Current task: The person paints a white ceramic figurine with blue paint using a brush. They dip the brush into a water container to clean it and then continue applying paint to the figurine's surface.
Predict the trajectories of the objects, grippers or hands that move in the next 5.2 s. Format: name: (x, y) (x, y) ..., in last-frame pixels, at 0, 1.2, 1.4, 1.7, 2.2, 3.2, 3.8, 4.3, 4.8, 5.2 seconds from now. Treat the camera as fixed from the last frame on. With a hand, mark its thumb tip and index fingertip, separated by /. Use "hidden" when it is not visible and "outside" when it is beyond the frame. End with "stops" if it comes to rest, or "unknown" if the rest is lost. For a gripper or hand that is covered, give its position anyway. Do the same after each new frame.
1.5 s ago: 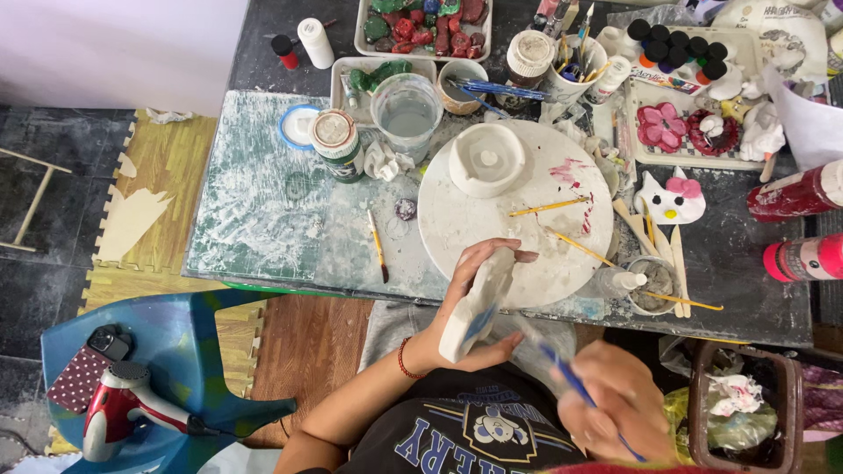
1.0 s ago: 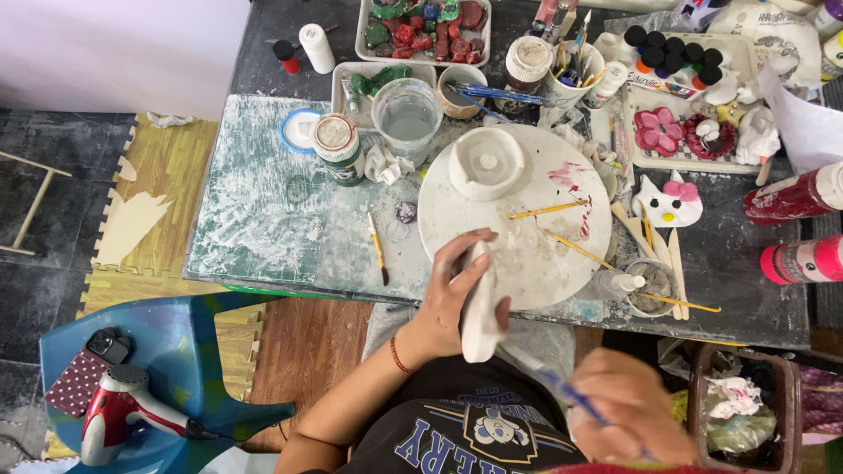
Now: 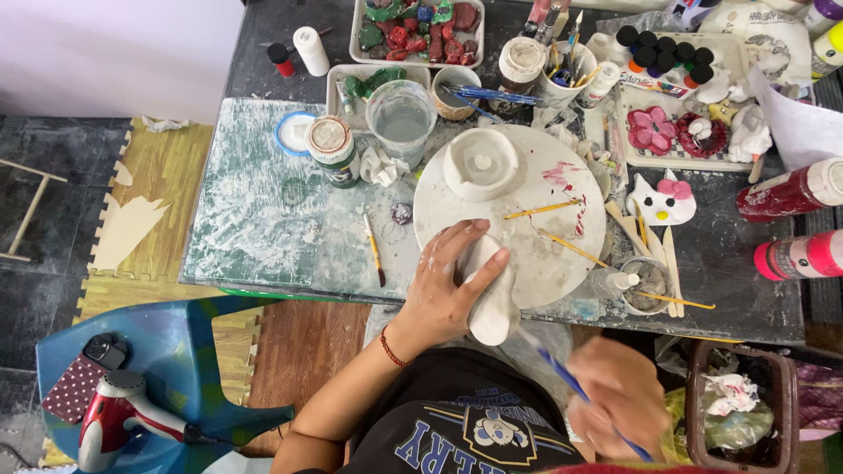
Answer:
flat white ceramic figurine: (489, 291) (533, 271) (522, 287) (502, 276) (409, 254) (439, 267) (449, 271) (452, 272) (444, 271) (445, 270)
long blue paintbrush: (577, 388) (627, 342) (646, 329) (616, 308) (492, 136) (557, 329) (536, 365) (539, 364) (538, 338) (519, 363)
left hand: (496, 295)/(508, 254) (541, 312)/(518, 254) (416, 247)/(458, 190) (429, 252)/(509, 238) (361, 258)/(405, 215) (393, 275)/(439, 215) (407, 287)/(445, 214) (414, 287)/(449, 216) (410, 287)/(443, 216) (408, 285)/(436, 216)
right hand: (590, 391)/(586, 375) (563, 323)/(606, 339) (583, 328)/(626, 344) (563, 304)/(598, 311) (461, 120)/(470, 132) (552, 337)/(564, 324) (533, 346)/(541, 354) (528, 341)/(536, 345) (524, 333)/(535, 328) (507, 347)/(517, 340)

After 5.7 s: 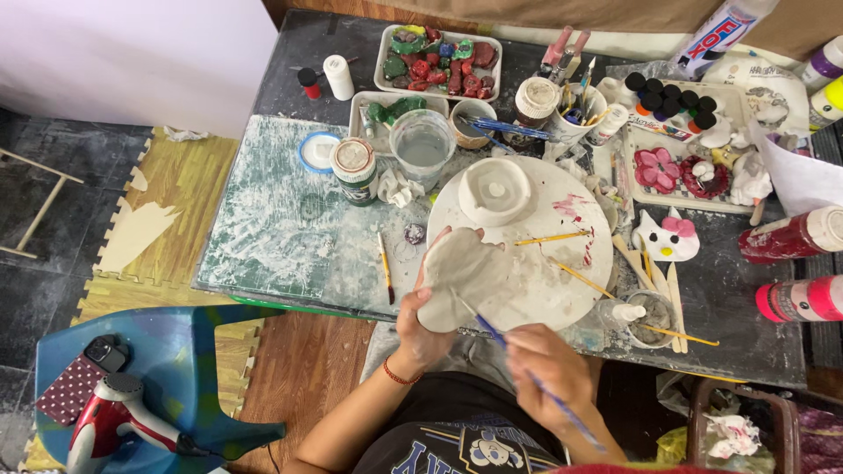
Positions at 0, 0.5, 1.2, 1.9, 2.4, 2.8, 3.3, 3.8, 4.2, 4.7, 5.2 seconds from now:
flat white ceramic figurine: (460, 278) (425, 253) (443, 270) (464, 282) (465, 276) (473, 281) (472, 280) (475, 281) (476, 283) (476, 281) (470, 279)
long blue paintbrush: (527, 371) (529, 199) (530, 306) (521, 388) (572, 349) (591, 324) (572, 337) (577, 352) (571, 357) (523, 369) (582, 368)
left hand: (426, 289)/(452, 228) (384, 251)/(421, 214) (399, 285)/(443, 225) (437, 307)/(462, 234) (432, 300)/(456, 226) (434, 300)/(463, 231) (442, 306)/(465, 232) (449, 305)/(470, 238) (453, 305)/(476, 240) (453, 304)/(472, 238) (462, 317)/(470, 245)
right hand: (508, 350)/(520, 346) (516, 197)/(523, 196) (526, 308)/(531, 298) (515, 371)/(523, 363) (555, 338)/(567, 328) (578, 317)/(584, 311) (561, 328)/(568, 320) (560, 340)/(551, 325) (564, 356)/(570, 333) (507, 355)/(521, 357) (562, 356)/(559, 340)

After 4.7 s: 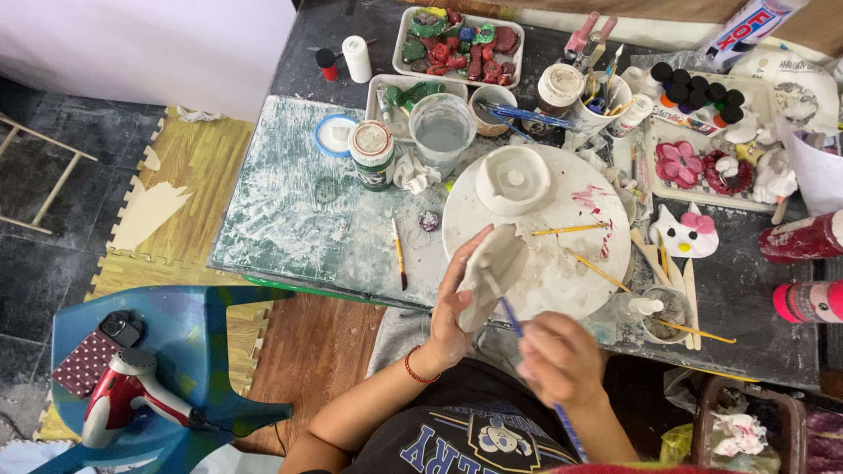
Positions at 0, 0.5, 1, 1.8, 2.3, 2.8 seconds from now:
flat white ceramic figurine: (491, 275) (486, 273) (482, 279) (480, 278) (434, 248) (419, 235)
long blue paintbrush: (536, 365) (598, 367) (569, 366) (588, 366) (522, 152) (558, 211)
left hand: (468, 297)/(488, 231) (477, 311)/(486, 239) (482, 322)/(491, 243) (482, 318)/(490, 245) (447, 281)/(433, 215) (431, 268)/(410, 198)
right hand: (520, 350)/(534, 353) (578, 353)/(575, 337) (539, 354)/(545, 339) (564, 348)/(565, 332) (499, 150)/(499, 149) (578, 203)/(572, 209)

